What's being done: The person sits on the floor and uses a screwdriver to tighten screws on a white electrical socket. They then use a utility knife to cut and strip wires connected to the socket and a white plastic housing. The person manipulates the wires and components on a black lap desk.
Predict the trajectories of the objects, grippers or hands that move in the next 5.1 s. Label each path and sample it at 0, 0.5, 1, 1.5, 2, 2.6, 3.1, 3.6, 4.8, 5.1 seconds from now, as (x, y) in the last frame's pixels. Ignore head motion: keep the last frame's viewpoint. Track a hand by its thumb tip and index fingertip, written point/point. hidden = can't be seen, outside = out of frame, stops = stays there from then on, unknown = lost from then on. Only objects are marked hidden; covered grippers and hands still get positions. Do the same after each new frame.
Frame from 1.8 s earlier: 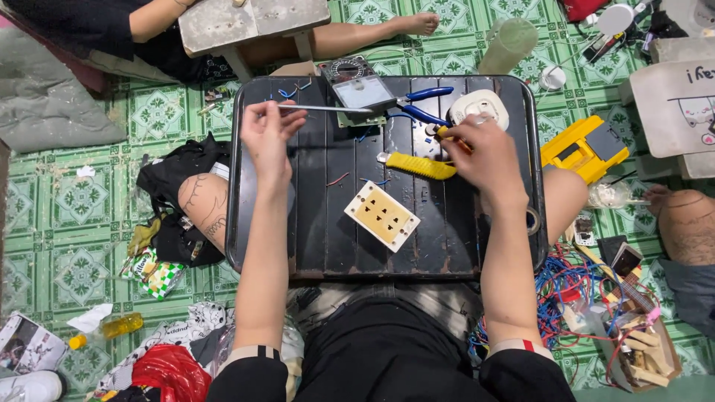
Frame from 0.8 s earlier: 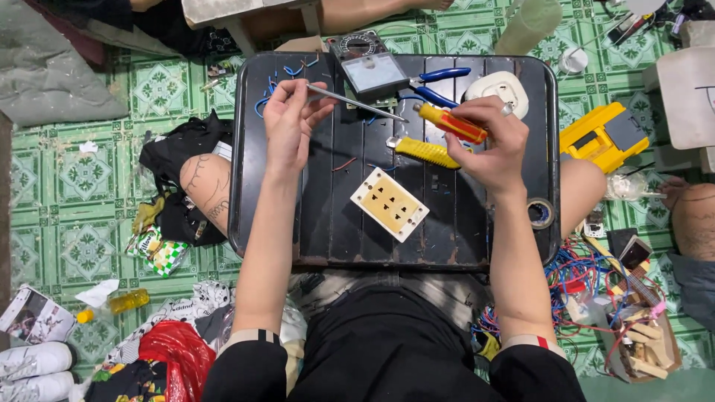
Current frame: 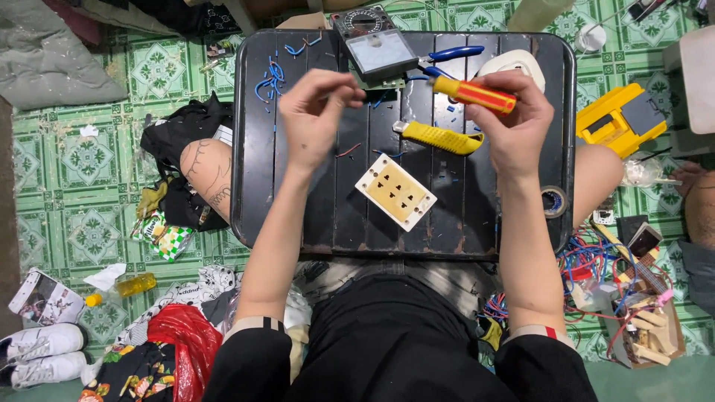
yellow and red screwdriver handle: (476, 95) (438, 118) (439, 118) (441, 117) (438, 132) (453, 102) (450, 110) (438, 109) (594, 54) (597, 56)
left hand: (350, 86)/(355, 83) (391, 107)/(393, 103) (396, 109)/(402, 107) (397, 110)/(401, 109) (406, 123)/(413, 118) (412, 125)/(417, 116) (411, 128)/(411, 118) (400, 133)/(408, 109) (404, 212)/(411, 157) (376, 217)/(404, 179)
right hand: (466, 104)/(485, 82) (432, 128)/(450, 103) (428, 128)/(449, 96) (429, 130)/(448, 95) (424, 142)/(449, 110) (424, 121)/(443, 87) (417, 127)/(435, 93) (408, 128)/(423, 101) (528, 78)/(537, 63) (534, 76)/(543, 61)

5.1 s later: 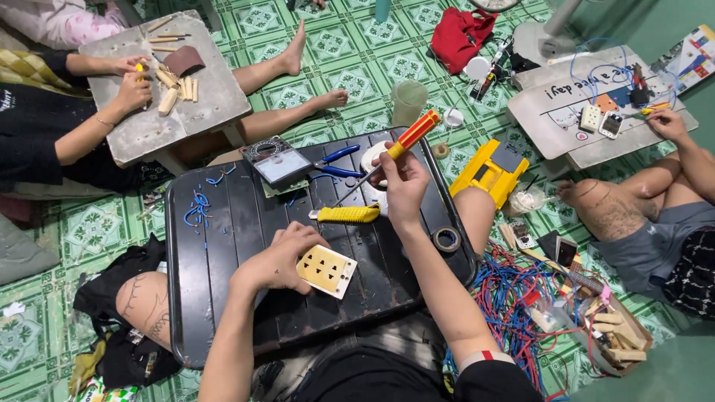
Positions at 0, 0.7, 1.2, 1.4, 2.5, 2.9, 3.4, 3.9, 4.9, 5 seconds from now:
yellow and red screwdriver handle: (414, 134) (418, 133) (437, 152) (439, 130) (397, 133) (402, 130) (394, 141) (441, 144) (392, 204) (381, 210)
metal screwdriver shaft: (360, 183) (364, 188) (362, 160) (381, 178) (378, 194) (381, 193) (370, 199) (376, 184) (312, 205) (304, 207)
white and tan electrical socket box: (324, 269) (277, 191) (252, 178) (245, 178) (251, 188) (255, 187) (257, 190) (247, 178) (261, 182) (255, 181)
left hand: (308, 295)/(325, 254) (284, 220)/(251, 179) (265, 203)/(216, 173) (245, 205)/(212, 172) (227, 204)/(238, 180) (233, 201)/(248, 179) (231, 198)/(248, 179) (220, 194)/(235, 179) (244, 201)/(241, 180) (247, 201)/(238, 177)
right hand: (383, 155)/(386, 144) (403, 151)/(387, 143) (417, 158)/(398, 143) (432, 149)/(406, 137) (395, 154)/(377, 141) (400, 158)/(380, 150) (388, 165)/(370, 164) (421, 162)/(409, 150) (354, 209)/(356, 197) (342, 212)/(345, 203)

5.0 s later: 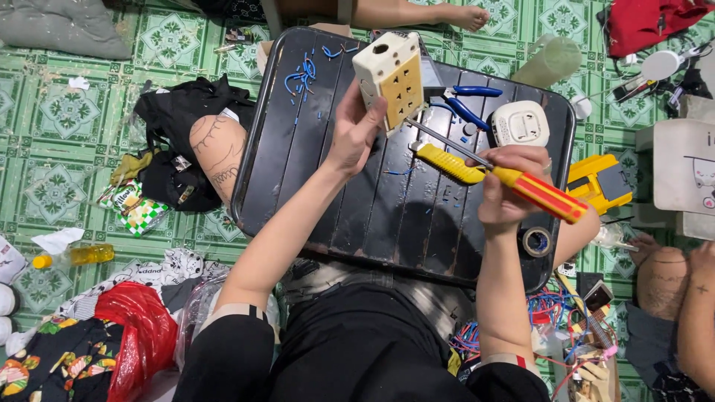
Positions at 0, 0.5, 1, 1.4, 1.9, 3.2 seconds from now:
yellow and red screwdriver handle: (541, 194) (533, 189) (518, 159) (517, 154) (484, 153) (469, 155)
metal screwdriver shaft: (448, 143) (445, 140) (434, 124) (438, 126) (423, 122) (411, 121)
white and tan electrical socket box: (391, 80) (384, 78) (378, 72) (380, 74) (374, 68) (362, 60)
left hand: (383, 101)/(380, 67) (378, 92)/(370, 56) (392, 99)/(370, 51) (394, 101)/(374, 58) (387, 99)/(354, 38) (374, 89)/(345, 32)
right hand: (492, 172)/(497, 163) (483, 172)/(486, 159) (474, 148)/(489, 141) (560, 139)/(495, 132) (484, 141)/(481, 148) (485, 155)/(472, 116)

